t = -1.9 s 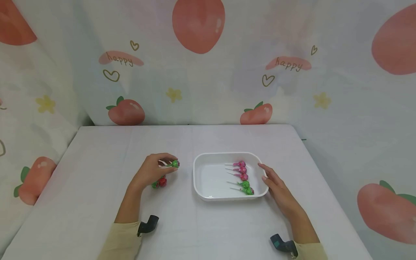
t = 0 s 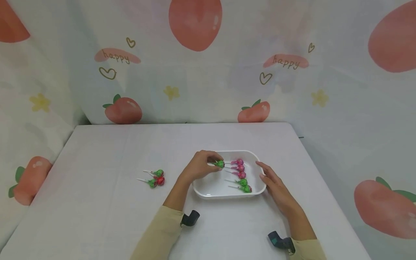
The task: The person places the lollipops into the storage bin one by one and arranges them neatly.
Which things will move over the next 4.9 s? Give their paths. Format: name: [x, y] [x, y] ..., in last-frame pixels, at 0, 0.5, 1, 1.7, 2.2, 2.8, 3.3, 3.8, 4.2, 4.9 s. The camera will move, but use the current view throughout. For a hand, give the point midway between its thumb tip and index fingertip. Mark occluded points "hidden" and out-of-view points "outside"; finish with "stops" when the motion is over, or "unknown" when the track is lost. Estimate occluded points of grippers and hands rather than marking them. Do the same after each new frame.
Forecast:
left hand: [230, 165] [230, 165] [228, 165] [227, 165] [228, 163] [220, 155] [198, 156] [178, 164] [168, 171] [167, 174]

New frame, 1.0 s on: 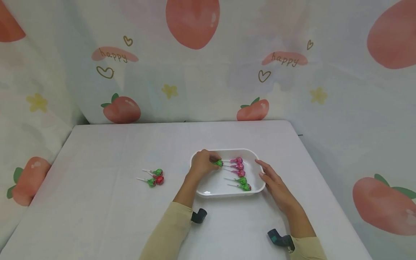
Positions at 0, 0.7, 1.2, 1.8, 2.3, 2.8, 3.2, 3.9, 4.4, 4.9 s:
left hand: [227, 164] [226, 164] [227, 161] [219, 153] [197, 154] [177, 162] [167, 170] stops

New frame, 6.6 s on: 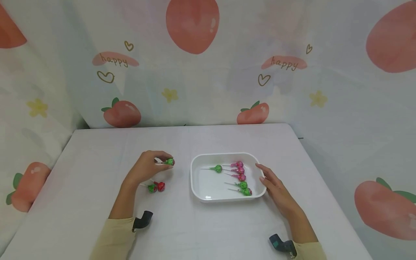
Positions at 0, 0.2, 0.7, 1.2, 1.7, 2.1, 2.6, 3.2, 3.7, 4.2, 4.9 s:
green lollipop: [170, 162] [174, 161] [186, 160] [200, 162] [214, 167] [219, 169] [219, 171] [221, 173] stops
left hand: [181, 163] [186, 162] [197, 162] [211, 164] [224, 168] [229, 170] [229, 172] [230, 174] [229, 174] [228, 175] [231, 171]

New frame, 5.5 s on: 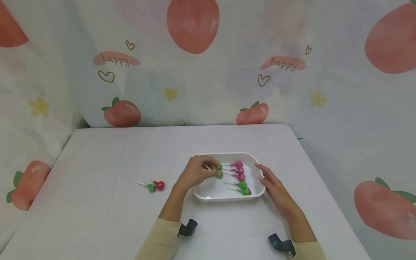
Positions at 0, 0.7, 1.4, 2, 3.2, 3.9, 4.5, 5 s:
red lollipop: [160, 186] [160, 186] [160, 186] [160, 186] [160, 183] [163, 176] [170, 169] [183, 169]
left hand: [226, 170] [203, 172] [179, 178] [170, 183] [170, 184] [172, 176] [180, 169] [193, 169]

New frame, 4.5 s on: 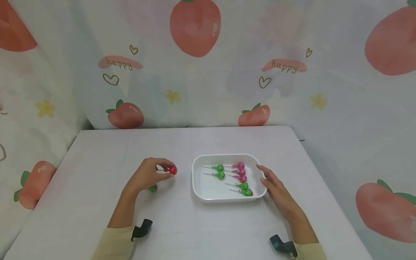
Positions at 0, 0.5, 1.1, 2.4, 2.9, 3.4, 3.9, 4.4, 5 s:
red lollipop: [172, 170] [185, 170] [201, 169] [223, 176] [223, 180] stops
left hand: [183, 171] [195, 170] [211, 171] [233, 178] [232, 181] [230, 182] [230, 181] [229, 174] [206, 169]

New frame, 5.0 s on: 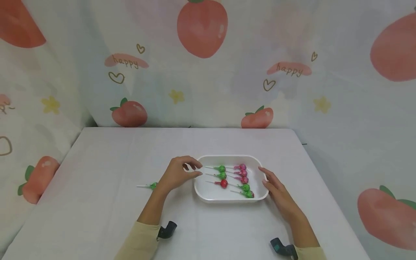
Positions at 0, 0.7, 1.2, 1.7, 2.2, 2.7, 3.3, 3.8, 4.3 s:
green lollipop: [153, 186] [153, 186] [153, 186] [153, 186] [153, 185] [155, 178] [163, 172] [177, 170] [191, 168]
left hand: [208, 170] [179, 177] [170, 185] [165, 186] [164, 187] [165, 179] [174, 173] [187, 171] [201, 170]

